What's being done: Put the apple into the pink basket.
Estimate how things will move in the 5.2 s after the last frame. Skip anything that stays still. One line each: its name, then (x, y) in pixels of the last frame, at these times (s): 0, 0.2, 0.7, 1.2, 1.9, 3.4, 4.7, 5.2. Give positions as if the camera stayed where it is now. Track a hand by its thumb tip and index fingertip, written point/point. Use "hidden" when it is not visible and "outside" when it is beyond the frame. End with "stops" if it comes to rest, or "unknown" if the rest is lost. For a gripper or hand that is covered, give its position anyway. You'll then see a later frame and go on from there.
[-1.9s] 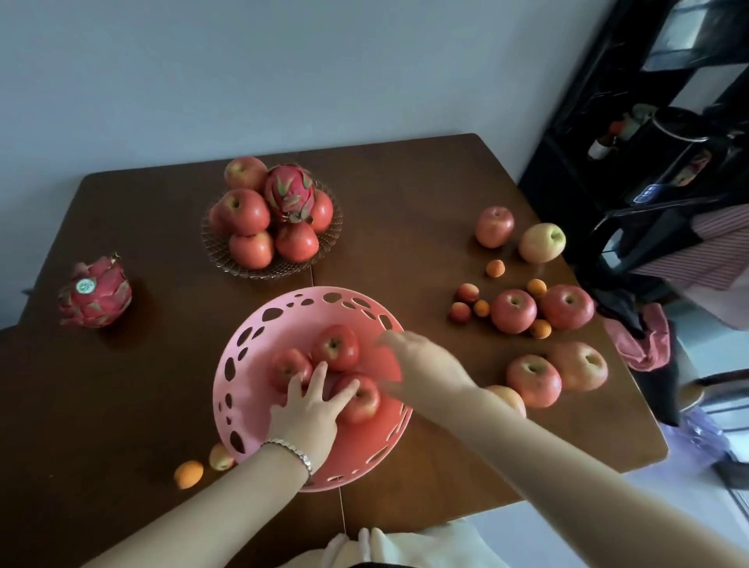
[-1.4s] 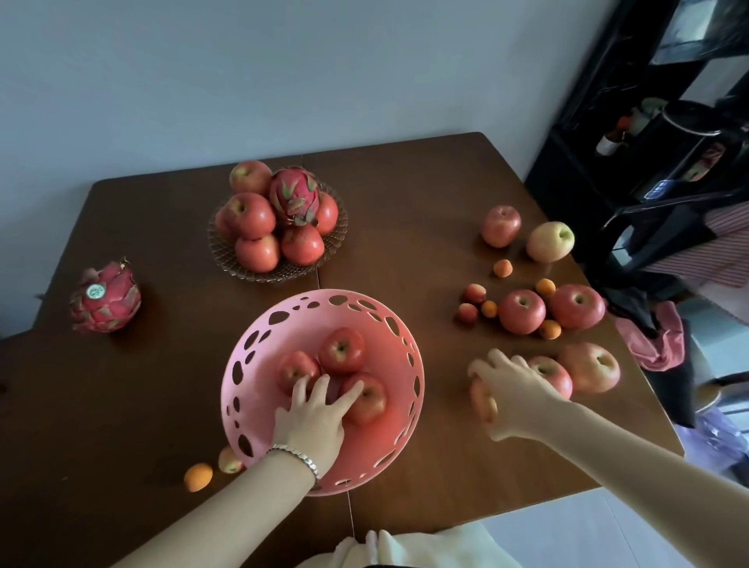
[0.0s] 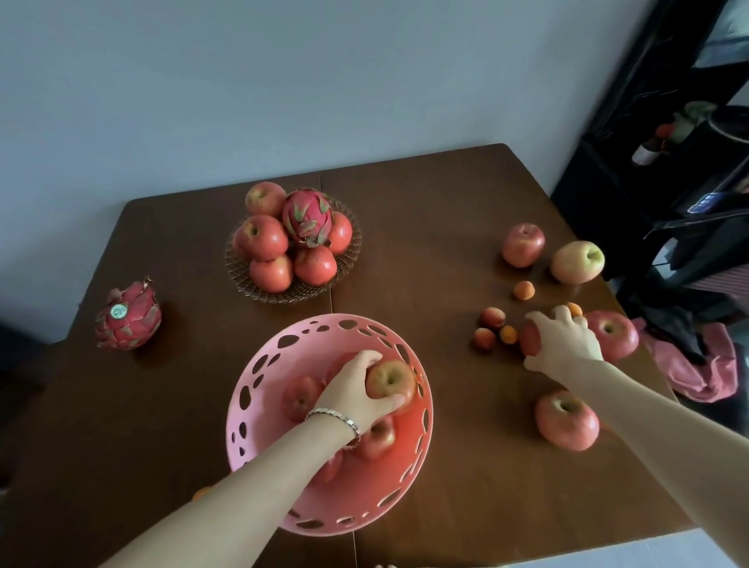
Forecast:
dark red apple: (538, 337) (488, 341) (391, 444) (393, 443) hidden (394, 445) stops
red apple with green top: (566, 419) (566, 419) (566, 419) (561, 424) (348, 473) (344, 484) stops
pale orange-red apple: (622, 405) (622, 405) (622, 405) (622, 405) (622, 405) (543, 378) (280, 483) (280, 483)
large red apple: (611, 335) (611, 335) (611, 335) (611, 335) (611, 335) (611, 335) (611, 335) (590, 318)
left hand: (401, 397)/(384, 356) (402, 394)/(385, 355) (388, 413)/(386, 394) (402, 448)/(383, 416) (345, 388)/(362, 413) (382, 435)/(386, 398) unknown
right hand: (527, 360)/(527, 312) (472, 373)/(479, 310) (386, 494)/(382, 422) (533, 420)/(523, 366) (342, 525)/(336, 419) (515, 400)/(539, 348) (519, 328)/(518, 304) (568, 339)/(584, 302)

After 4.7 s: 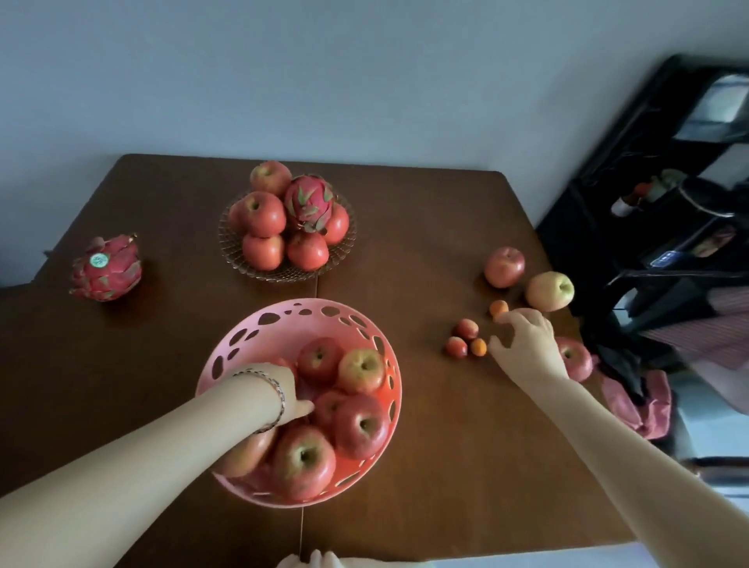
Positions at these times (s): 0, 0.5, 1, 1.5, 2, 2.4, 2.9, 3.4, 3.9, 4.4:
pale orange-red apple: (243, 451) (243, 451) (252, 438) stops
large red apple: (571, 358) (555, 341) (280, 343) (229, 374) (227, 369) (229, 364) hidden hidden hidden (250, 363)
pinkish red apple: (504, 267) (504, 267) (504, 267) (504, 267) (504, 267) (504, 267) (504, 267) (514, 262) (507, 248) (312, 280)
yellow-green apple: (549, 292) (549, 292) (549, 292) (549, 292) (549, 292) (549, 292) (549, 292) (547, 286) (551, 280) (418, 284)
right hand: (493, 338)/(495, 317) (533, 357)/(552, 327) (269, 381)/(280, 313) (228, 364)/(244, 347) (239, 363)/(248, 353) (266, 366)/(277, 354) (492, 296)/(481, 293) (535, 295)/(545, 269) (532, 291)/(547, 262) (393, 311)/(416, 259)

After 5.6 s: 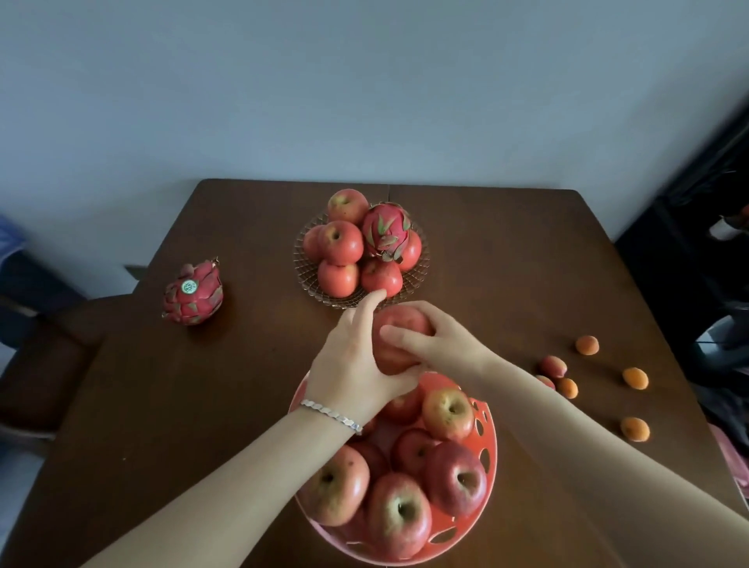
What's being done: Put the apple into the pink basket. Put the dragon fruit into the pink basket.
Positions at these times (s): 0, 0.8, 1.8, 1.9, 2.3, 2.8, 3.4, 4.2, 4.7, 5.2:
pinkish red apple: (400, 337) (417, 366) (413, 364) (418, 365) stops
small red plum: (552, 367) (552, 367) (552, 367) (552, 367) (553, 365) (523, 353) hidden hidden hidden hidden
small dark red plum: (544, 383) (544, 383) (544, 383) (544, 383) (539, 386) (528, 382) hidden hidden hidden hidden
small orange tangerine: (566, 388) (566, 388) (566, 388) (566, 388) (547, 393) (517, 401) (468, 415) (416, 428) (408, 428) hidden
left hand: (425, 371)/(389, 287) (377, 385)/(391, 346) (383, 388)/(384, 339) (389, 377)/(398, 324) (446, 382)/(464, 355) (536, 350)/(534, 335) (407, 445)/(411, 424) (381, 427)/(389, 398) (201, 350)/(212, 333) (219, 292)/(187, 272)
right hand: (382, 331)/(386, 314) (426, 332)/(440, 340) (401, 389)/(416, 320) (423, 384)/(427, 326) (527, 388)/(533, 366) (506, 398)/(502, 361) (453, 431)/(441, 424) (410, 427)/(394, 404) (307, 336)/(297, 332) (272, 306)/(268, 302)

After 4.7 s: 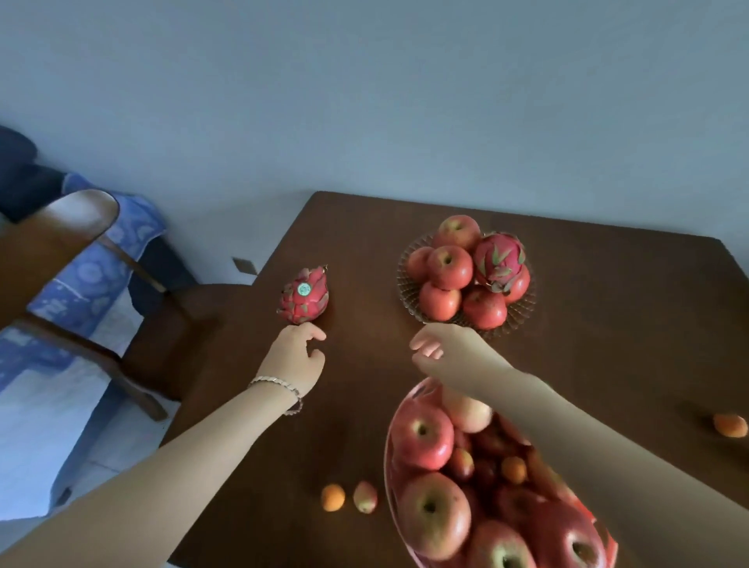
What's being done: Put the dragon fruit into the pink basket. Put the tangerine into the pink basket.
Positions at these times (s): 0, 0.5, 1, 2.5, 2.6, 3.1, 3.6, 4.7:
dragon fruit with sticker: (304, 295) (307, 284) (412, 300) (488, 453) stops
small orange tangerine: (332, 498) (332, 498) (332, 498) (326, 488) (327, 487) (389, 393) hidden (421, 389)
small yellow-red plum: (365, 497) (365, 497) (365, 497) hidden hidden (517, 380) (508, 376) (490, 363)
left hand: (315, 346)/(325, 332) (325, 294)/(299, 271) (434, 343)/(404, 261) (331, 497)/(336, 469) (329, 490)/(335, 472) (391, 409)/(393, 386) (434, 386)/(438, 370) (621, 396)/(639, 400)
right hand: (417, 353)/(406, 347) (380, 317)/(376, 312) (385, 295)/(434, 281) (352, 493)/(356, 465) (356, 486)/(356, 465) (498, 373)/(511, 355) (497, 381)/(493, 360) (673, 452)/(644, 420)

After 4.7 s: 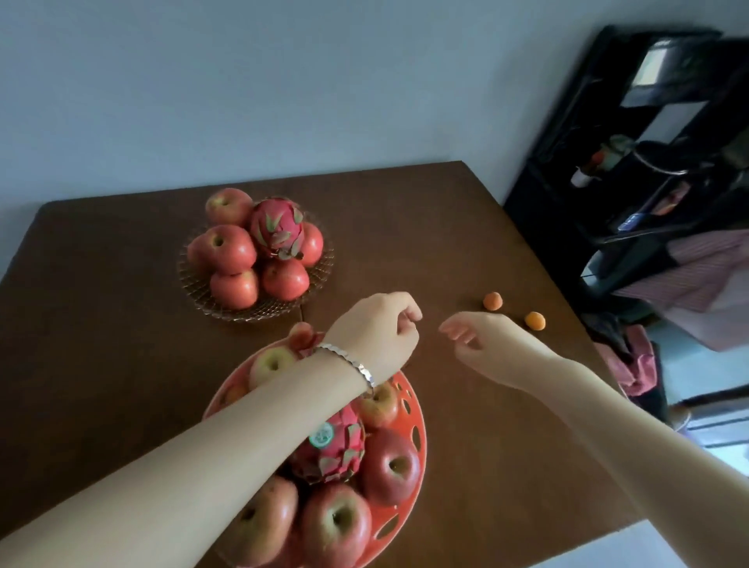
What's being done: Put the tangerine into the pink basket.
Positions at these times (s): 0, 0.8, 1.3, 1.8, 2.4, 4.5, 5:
pink basket: (316, 457) (316, 457) (316, 457) (316, 457) (316, 457) (401, 330) (413, 232)
small yellow-red apple: (377, 404) (377, 404) (377, 404) (377, 404) (377, 404) (446, 294) (447, 208)
dark red apple: (390, 466) (390, 466) (390, 466) (390, 466) (390, 466) (462, 345) (458, 242)
red apple with green top: (335, 525) (335, 525) (335, 525) (335, 525) (335, 525) (416, 378) (423, 261)
pale orange-red apple: (258, 521) (258, 521) (258, 521) (258, 521) (258, 521) (355, 356) (380, 242)
large red apple: (243, 440) (243, 440) (243, 440) (243, 440) (243, 440) (332, 302) (362, 209)
pinkish red apple: (346, 356) (346, 356) (346, 356) (346, 356) (346, 356) (414, 252) (423, 171)
yellow-green apple: (273, 368) (273, 368) (273, 368) (273, 368) (273, 368) (362, 263) (381, 184)
dragon fruit with sticker: (328, 442) (328, 442) (328, 442) (328, 442) (328, 442) (402, 303) (414, 208)
small yellow-red plum: (301, 335) (301, 335) (301, 335) (301, 335) (301, 335) (386, 237) (399, 166)
small orange tangerine: (493, 301) (493, 301) (506, 305) (381, 367) (374, 391) (435, 282) (438, 198)
small orange tangerine: (535, 321) (542, 320) (546, 319) (463, 331) (392, 362) (450, 259) (451, 177)
small orange tangerine: hidden hidden hidden hidden hidden (475, 315) (468, 221)
left hand: (404, 317)/(420, 314) (511, 305)/(508, 284) (518, 303)/(510, 292) (394, 387)/(391, 353) (374, 429)/(368, 405) unknown
right hand: (460, 343)/(437, 327) (538, 300)/(551, 295) (536, 323)/(538, 321) (449, 339)/(451, 327) (388, 366)/(383, 352) (441, 259)/(446, 275) (444, 176)/(449, 194)

